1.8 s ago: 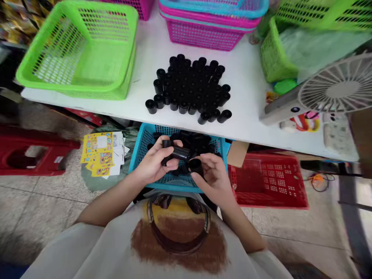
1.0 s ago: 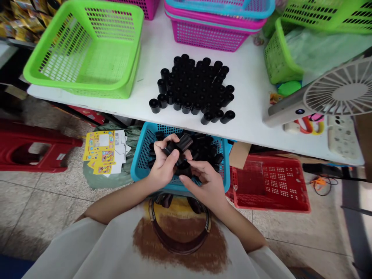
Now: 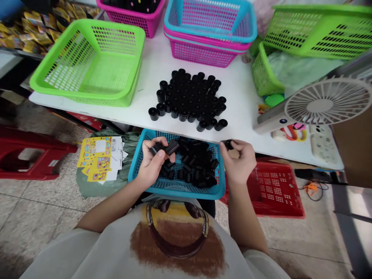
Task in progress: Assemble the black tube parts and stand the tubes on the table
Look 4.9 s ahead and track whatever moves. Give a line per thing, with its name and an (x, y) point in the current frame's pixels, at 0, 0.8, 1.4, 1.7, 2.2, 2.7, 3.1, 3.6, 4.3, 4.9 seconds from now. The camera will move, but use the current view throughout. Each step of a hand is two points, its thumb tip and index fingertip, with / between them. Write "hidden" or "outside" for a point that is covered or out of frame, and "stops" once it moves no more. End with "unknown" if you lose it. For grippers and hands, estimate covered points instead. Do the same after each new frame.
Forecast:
black plastic tube: (228, 144) (228, 131) stops
black plastic tube: (171, 147) (197, 169) (188, 174) (188, 166) (171, 126) (174, 118) stops
black plastic tube: hidden hidden hidden hidden hidden hidden (192, 170) (198, 157) (189, 176) (221, 132)
black tube insert: (157, 148) (165, 157) (174, 164) (181, 164) hidden hidden hidden hidden hidden hidden
left hand: (162, 151)/(154, 151) (156, 158)/(162, 161) (168, 170)/(169, 170) (182, 185)/(186, 168) (175, 133)/(176, 122) (180, 156)/(180, 153) (168, 174)/(174, 175) (177, 167)/(180, 160) (179, 175)/(178, 166) (171, 150)/(170, 146)
right hand: (219, 145)/(227, 146) (191, 176)/(200, 151) (176, 181)/(180, 165) (183, 178)/(186, 161) (191, 161)/(191, 154) (180, 183)/(179, 175) (188, 173)/(185, 169) (201, 155)/(196, 148) (179, 187)/(179, 173) (211, 135)/(222, 126)

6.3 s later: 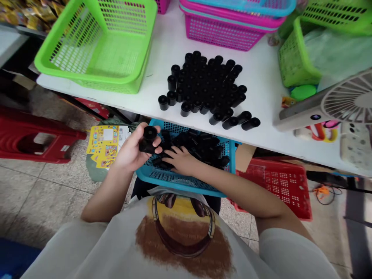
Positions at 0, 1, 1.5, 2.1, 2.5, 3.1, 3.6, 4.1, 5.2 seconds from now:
black plastic tube: hidden (200, 131) (212, 145) (222, 155) (214, 155) (204, 155) (244, 123) stops
black plastic tube: (146, 146) (162, 159) (177, 178) (177, 176) (177, 175) (174, 172) (132, 153) (136, 151) (169, 167)
black tube insert: hidden (196, 143) (197, 155) (199, 161) (200, 163) hidden hidden hidden hidden
left hand: (142, 125)/(145, 131) (160, 135)/(166, 134) (184, 156)/(189, 162) (183, 156)/(189, 159) (185, 156)/(187, 160) (187, 164)/(180, 152) (134, 148)/(130, 145) (140, 148)/(126, 139) (174, 174)/(171, 146)
right hand: (172, 169)/(162, 160) (189, 153)/(204, 141) (190, 165)/(210, 161) (203, 170)/(209, 163) (201, 171)/(210, 169) (198, 156)/(196, 148) (228, 128)/(244, 113) (181, 157)/(175, 157) (172, 176)/(163, 158)

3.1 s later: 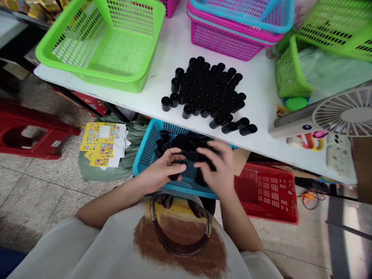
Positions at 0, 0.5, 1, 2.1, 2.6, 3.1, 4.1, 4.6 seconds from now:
black plastic tube: (203, 158) (243, 129) stops
black plastic tube: (174, 174) (132, 152) (136, 150) (169, 168) (150, 119) (156, 102) stops
left hand: (188, 166)/(181, 154) (135, 147)/(130, 143) (141, 147)/(127, 138) (174, 175)/(174, 147) (157, 128)/(156, 113) (160, 118)/(156, 103) (121, 207)/(127, 211) (124, 196)/(128, 194)
right hand: (199, 159)/(197, 151) (228, 133)/(243, 120) (179, 159)/(173, 159) (173, 177)/(164, 159) (223, 225)/(214, 227) (216, 228)/(215, 227) (221, 219)/(216, 217) (179, 171)/(173, 162)

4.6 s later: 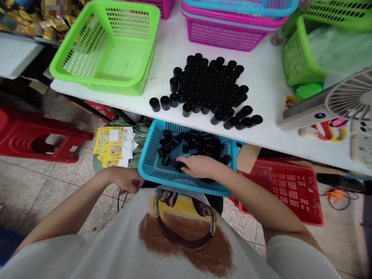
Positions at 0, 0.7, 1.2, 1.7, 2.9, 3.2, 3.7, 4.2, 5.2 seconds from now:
black plastic tube: hidden (194, 155) (208, 153) (205, 160) (254, 136) (255, 135) (253, 129) stops
black plastic tube: hidden hidden hidden (185, 168) (182, 162) (181, 162) (188, 179) (192, 162) (237, 125)
black tube insert: hidden hidden hidden hidden (179, 147) (179, 148) (197, 162) hidden hidden
left hand: (131, 194)/(135, 192) (173, 151)/(180, 143) (176, 159)/(178, 154) (189, 158)/(185, 147) (178, 151)/(180, 153) (179, 151)/(179, 153) (199, 169)/(191, 170) (188, 146)/(181, 140) (181, 143)/(178, 129)
right hand: (183, 169)/(176, 161) (193, 158)/(191, 154) (209, 155)/(207, 150) (208, 169)/(209, 161) (244, 137)/(261, 134) (246, 133)/(261, 134) (190, 171)/(189, 160) (190, 172)/(202, 173) (236, 130)/(238, 114)

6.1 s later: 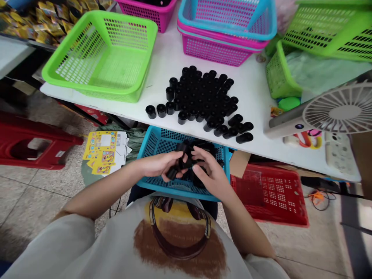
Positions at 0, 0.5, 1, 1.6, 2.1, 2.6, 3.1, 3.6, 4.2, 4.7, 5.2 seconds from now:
black plastic tube: (189, 157) (218, 163) (206, 171) (199, 178) (212, 136) (220, 131) stops
black plastic tube: hidden hidden hidden hidden hidden hidden (184, 165) (187, 168) (189, 176) (174, 113) (176, 112)
black tube insert: hidden hidden hidden hidden (158, 159) (144, 148) (161, 164) (167, 169) hidden hidden hidden
left hand: (187, 151)/(183, 164) (181, 157)/(181, 165) (183, 166)/(175, 172) (187, 176)/(182, 180) (162, 160)/(158, 153) (152, 155)/(141, 143) (167, 171)/(162, 162) (175, 174)/(174, 168) (184, 181)/(199, 170) (172, 119)/(179, 107) (178, 141)/(181, 141)
right hand: (193, 166)/(191, 147) (212, 170)/(226, 150) (203, 178)/(203, 165) (193, 183)/(192, 170) (195, 145)/(196, 132) (179, 155)/(176, 147) (181, 171)/(172, 156) (181, 176)/(177, 156) (188, 186)/(187, 156) (188, 153)/(192, 143) (188, 173)/(182, 165)

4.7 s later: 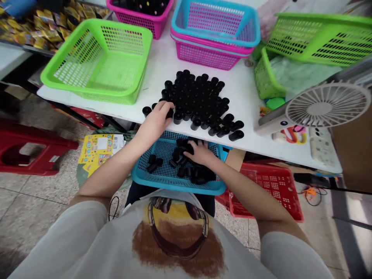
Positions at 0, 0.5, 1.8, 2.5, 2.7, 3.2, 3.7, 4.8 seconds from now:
black plastic tube: hidden (178, 143) (188, 161) (166, 122) (166, 116) stops
black plastic tube: hidden (186, 164) (195, 181) (202, 179) (207, 180) (198, 186) (189, 161) (198, 183)
left hand: (168, 120)/(175, 108) (174, 140)/(177, 139) (189, 170)/(190, 160) (166, 125)/(168, 114) (170, 122)/(170, 110) (190, 177)/(200, 173) (188, 166)/(194, 158) (192, 187)/(202, 175)
right hand: (184, 152)/(188, 143) (185, 172)/(179, 164) (211, 152)/(195, 152) (197, 163)/(197, 150) (203, 166)/(205, 150) (193, 194)/(198, 152) (188, 181)/(190, 151) (223, 173)/(217, 148)

